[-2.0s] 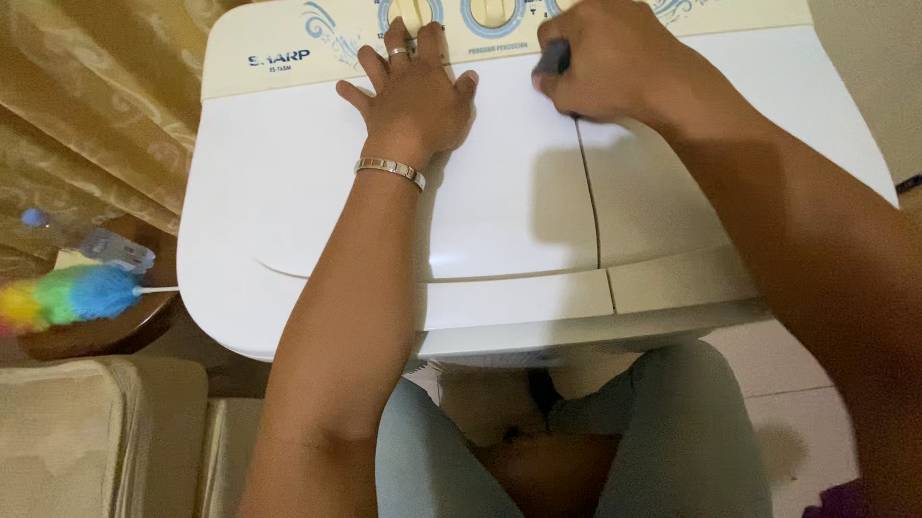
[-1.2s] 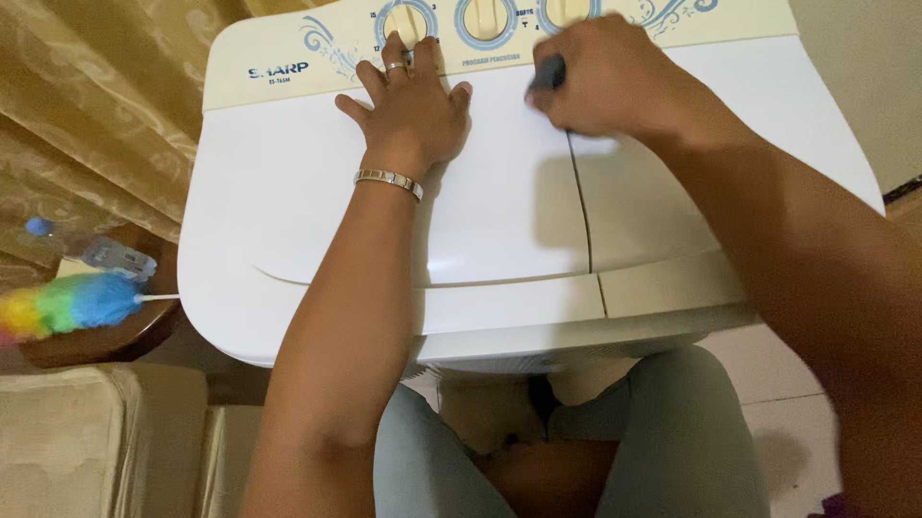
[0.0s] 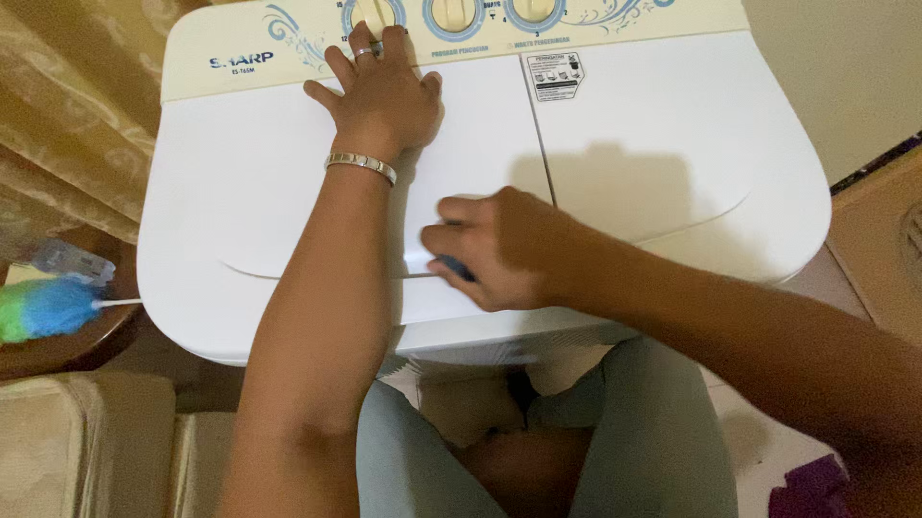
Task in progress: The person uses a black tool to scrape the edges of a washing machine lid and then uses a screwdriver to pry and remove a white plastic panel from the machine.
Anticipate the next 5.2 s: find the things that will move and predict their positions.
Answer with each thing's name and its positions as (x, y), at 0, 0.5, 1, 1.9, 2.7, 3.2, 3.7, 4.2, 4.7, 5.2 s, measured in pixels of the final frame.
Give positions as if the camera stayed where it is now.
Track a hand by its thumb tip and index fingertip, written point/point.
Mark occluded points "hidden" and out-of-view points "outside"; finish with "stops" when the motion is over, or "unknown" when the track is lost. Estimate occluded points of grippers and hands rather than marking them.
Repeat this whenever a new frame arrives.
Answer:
dark gray folded cloth: (455, 266) (564, 248) (487, 299) (539, 210) (514, 46) (491, 69) (490, 98) (485, 106) (483, 112) (464, 55)
left hand: (430, 82)/(393, 30) (433, 87)/(396, 32) (433, 86)/(394, 31) (443, 85)/(396, 27) (423, 87)/(405, 32) (419, 86)/(401, 28) (417, 88)/(397, 31) (414, 88)/(397, 28) (413, 90)/(397, 33) (407, 86)/(393, 26)
right hand: (435, 273)/(442, 254) (553, 281)/(541, 236) (475, 322)/(484, 276) (530, 233)/(520, 202) (501, 73)/(507, 54) (486, 91)/(486, 75) (483, 123)/(486, 108) (481, 139)/(480, 121) (474, 138)/(479, 120) (450, 71)/(453, 38)

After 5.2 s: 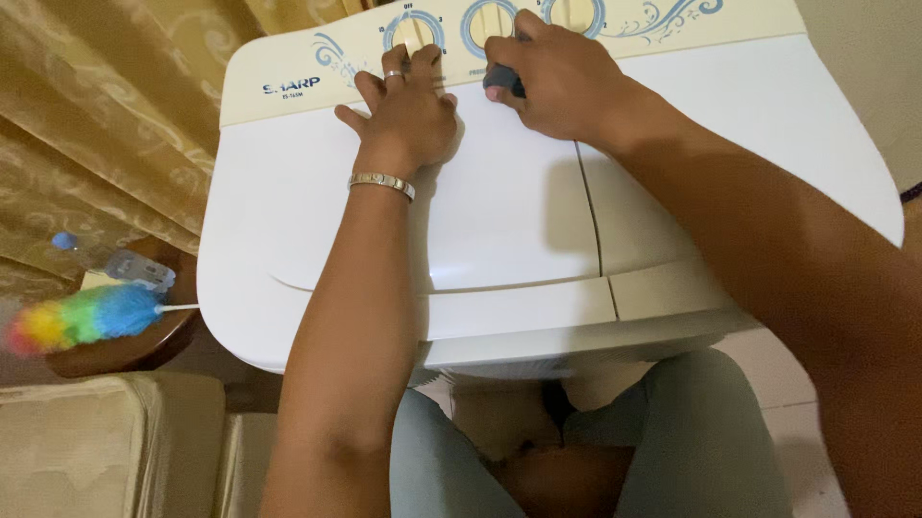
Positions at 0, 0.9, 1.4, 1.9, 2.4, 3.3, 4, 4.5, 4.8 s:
dark gray folded cloth: (503, 79) (508, 174) (508, 119) (492, 88) (515, 190) (528, 234) (518, 161) (514, 152) (513, 137)
left hand: (446, 108)/(434, 52) (450, 106)/(432, 52) (445, 113)/(433, 53) (445, 119)/(428, 54) (445, 111)/(432, 49) (442, 108)/(430, 52) (447, 111)/(429, 40) (428, 91)/(409, 23) (414, 90)/(398, 22)
right hand: (489, 94)/(493, 63) (505, 198)/(499, 171) (510, 137)/(498, 108) (491, 105)/(485, 73) (511, 204)/(504, 176) (520, 250)/(513, 222) (504, 179)/(505, 148) (502, 177)/(505, 150) (498, 151)/(504, 133)

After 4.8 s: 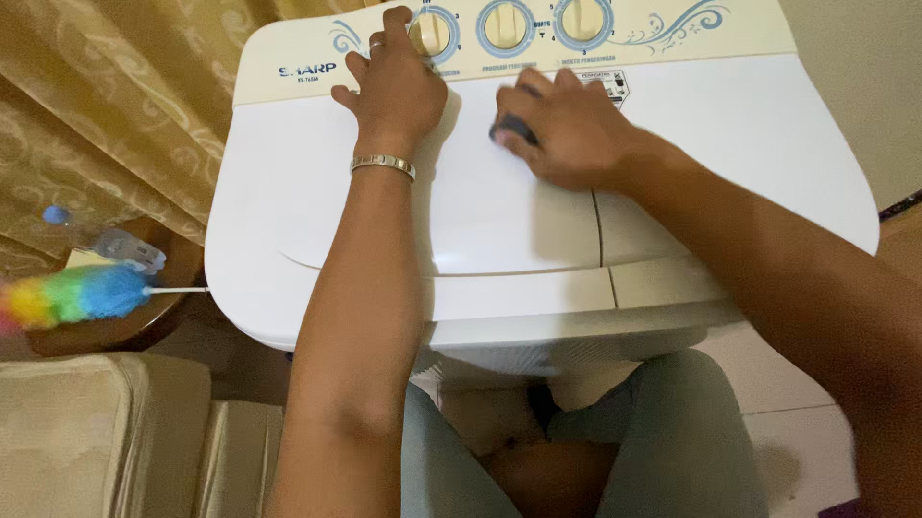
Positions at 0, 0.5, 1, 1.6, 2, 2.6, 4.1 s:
dark gray folded cloth: (514, 129) (532, 245) (570, 245) (484, 143) (469, 74) (507, 246) (490, 165)
left hand: (419, 78)/(407, 9) (422, 77)/(410, 14) (414, 75)/(396, 7) (403, 66)/(382, 24) (403, 74)/(396, 37) (410, 76)/(387, 13) (406, 70)/(409, 24)
right hand: (500, 142)/(506, 126) (514, 288)/(512, 264) (559, 278)/(550, 258) (472, 168)/(474, 143) (461, 96)/(463, 69) (498, 285)/(489, 260) (484, 195)/(482, 172)

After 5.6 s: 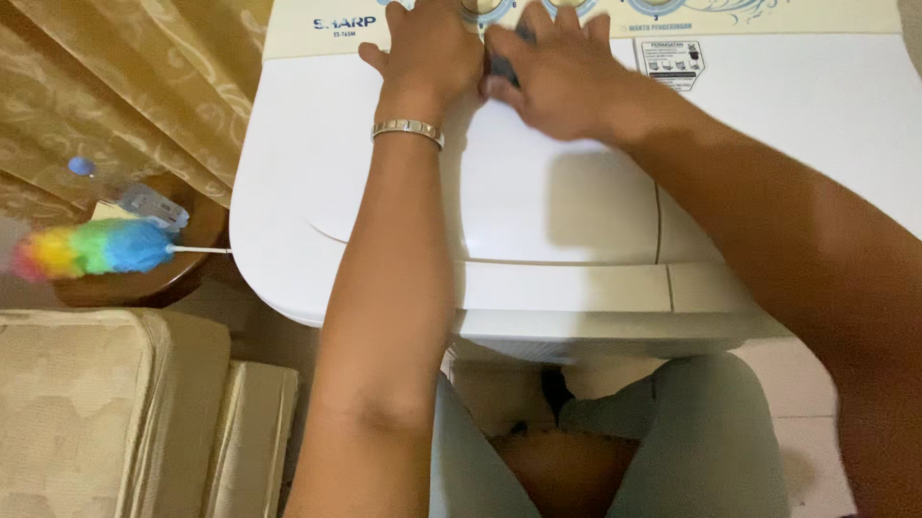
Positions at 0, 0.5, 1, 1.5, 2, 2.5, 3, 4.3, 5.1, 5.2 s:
dark gray folded cloth: (501, 65) (514, 148) (504, 156) (490, 166) (469, 243) (474, 204) (490, 69) (488, 85) (459, 186) (445, 219)
left hand: (472, 47)/(473, 13) (468, 36)/outside (557, 124)/(584, 75) (537, 175)/(502, 149) (470, 239)/(473, 199) (476, 231)/(464, 172) (503, 87)/(487, 39) (493, 112)/(476, 73) (478, 214)/(447, 168) (467, 253)/(440, 201)
right hand: (488, 89)/(491, 49) (505, 173)/(502, 142) (493, 271)/(506, 235) (463, 289)/(514, 183) (655, 165)/(673, 128) (648, 174)/(645, 157) (647, 172)/(646, 155) (650, 189)/(657, 166) (645, 186)/(652, 162) (643, 188)/(648, 160)

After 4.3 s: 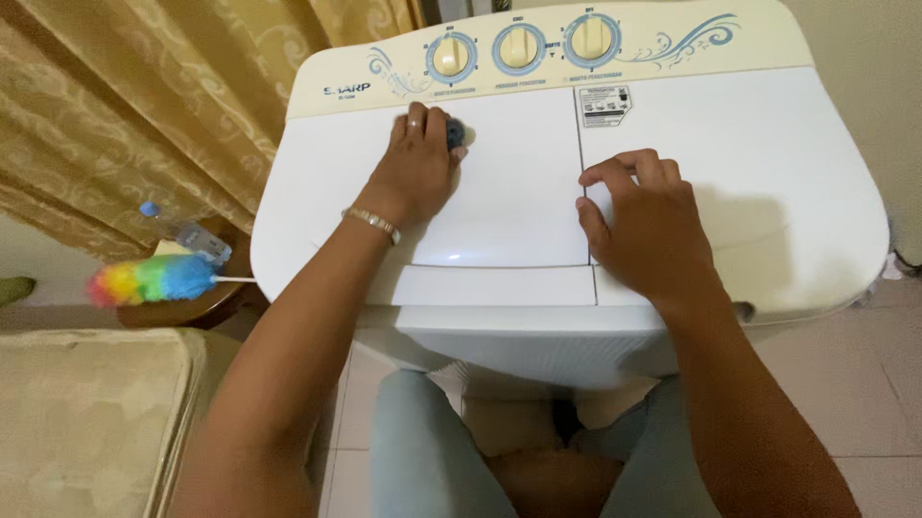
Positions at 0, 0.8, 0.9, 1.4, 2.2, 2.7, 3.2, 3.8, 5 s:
dark gray folded cloth: (452, 132) (426, 215) (414, 242) (440, 201) (455, 158) (455, 249) (465, 148) (478, 175) (494, 109)
left hand: (458, 154)/(443, 124) (439, 236)/(419, 201) (430, 269)/(413, 229) (457, 222)/(439, 189) (475, 181)/(452, 154) (489, 279)/(454, 237) (497, 167)/(461, 131) (521, 202)/(476, 158) (543, 131)/(494, 84)
right hand: (584, 208)/(588, 188) (582, 205)/(588, 186) (580, 207)/(584, 184) (579, 209)/(584, 187) (578, 212)/(583, 187) (575, 216)/(581, 192) (568, 221)/(577, 193) stops

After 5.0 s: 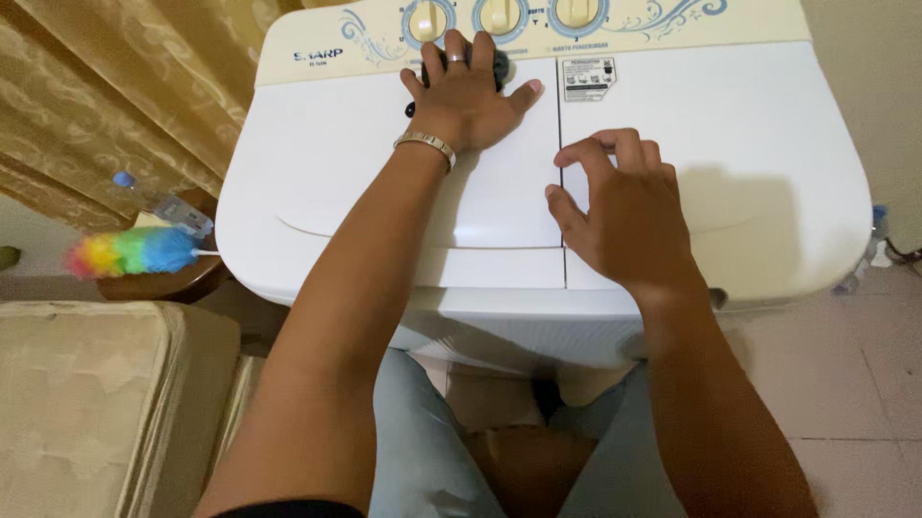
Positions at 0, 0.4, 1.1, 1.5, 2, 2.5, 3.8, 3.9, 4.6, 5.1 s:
dark gray folded cloth: (484, 70) (484, 155) (492, 111) (500, 56) (483, 199) (501, 178) (522, 220) (524, 216) (540, 70) (505, 204)
left hand: (535, 96)/(485, 44) (539, 193)/(490, 135) (542, 135)/(497, 101) (557, 90)/(507, 38) (554, 252)/(495, 189) (598, 229)/(537, 175) (610, 279)/(559, 234) (614, 271)/(559, 225) (574, 85)/(554, 46) (561, 244)/(527, 208)
right hand: (555, 195)/(565, 165) (558, 189)/(570, 162) (556, 190)/(564, 160) (556, 190)/(564, 164) (564, 194)/(574, 168) (627, 196)/(616, 145) (683, 187)/(689, 135) (678, 186)/(688, 138) (644, 179)/(677, 132) (632, 175)/(674, 125)

